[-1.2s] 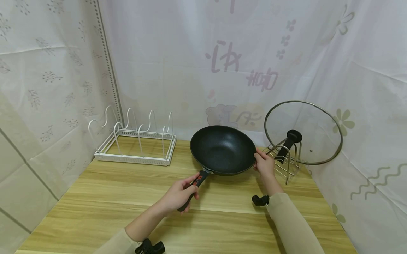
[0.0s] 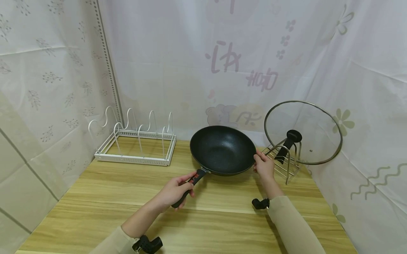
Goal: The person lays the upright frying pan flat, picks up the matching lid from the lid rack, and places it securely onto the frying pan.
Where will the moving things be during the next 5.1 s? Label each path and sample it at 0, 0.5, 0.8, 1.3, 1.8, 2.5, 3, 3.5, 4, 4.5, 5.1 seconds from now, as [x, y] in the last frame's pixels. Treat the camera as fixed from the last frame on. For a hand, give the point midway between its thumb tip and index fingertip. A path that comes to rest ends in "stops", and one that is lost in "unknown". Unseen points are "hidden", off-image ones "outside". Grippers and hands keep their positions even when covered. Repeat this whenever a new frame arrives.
left hand: [190, 180] [188, 179] [188, 179] [186, 179] [185, 178] [184, 177] [183, 176] [182, 175] [181, 174] stops

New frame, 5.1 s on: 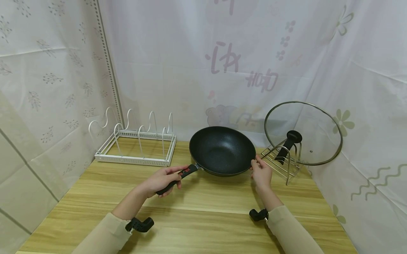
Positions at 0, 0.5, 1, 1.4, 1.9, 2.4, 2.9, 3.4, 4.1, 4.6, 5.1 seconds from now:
left hand: [179, 174] [179, 173] [178, 172] [177, 171] [176, 171] [176, 170] [175, 169] [175, 169] [174, 167] stops

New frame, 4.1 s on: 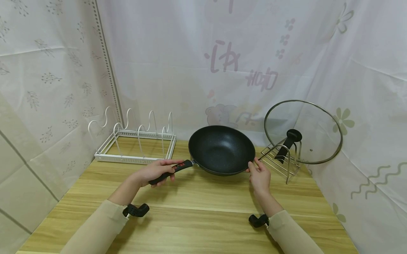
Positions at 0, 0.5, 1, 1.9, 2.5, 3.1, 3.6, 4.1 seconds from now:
right hand: [248, 160] [248, 160] [247, 161] [247, 162] [247, 162] [250, 163] [253, 158] [258, 156]

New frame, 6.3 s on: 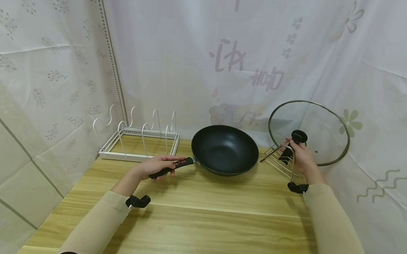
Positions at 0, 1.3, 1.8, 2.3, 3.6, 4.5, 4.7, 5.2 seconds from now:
glass lid with black handle: [308, 133] [312, 131] [319, 126] [327, 117] [323, 107] [312, 109] [309, 111] [300, 114]
right hand: [284, 140] [289, 137] [293, 133] [299, 126] [292, 118] [286, 118] [284, 119] [280, 119]

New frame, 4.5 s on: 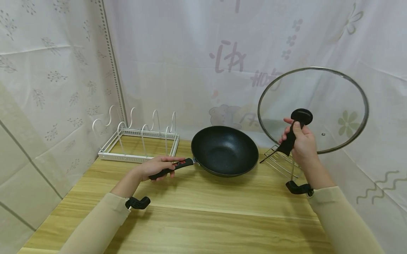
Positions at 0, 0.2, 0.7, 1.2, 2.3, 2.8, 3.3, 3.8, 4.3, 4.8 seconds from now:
glass lid with black handle: [312, 111] [308, 113] [300, 115] [291, 118] [268, 126] [257, 130] [248, 135] [242, 138] [237, 141] [233, 144]
right hand: [286, 120] [284, 120] [280, 120] [274, 121] [256, 127] [248, 129] [240, 132] [234, 134] [230, 135] [227, 135]

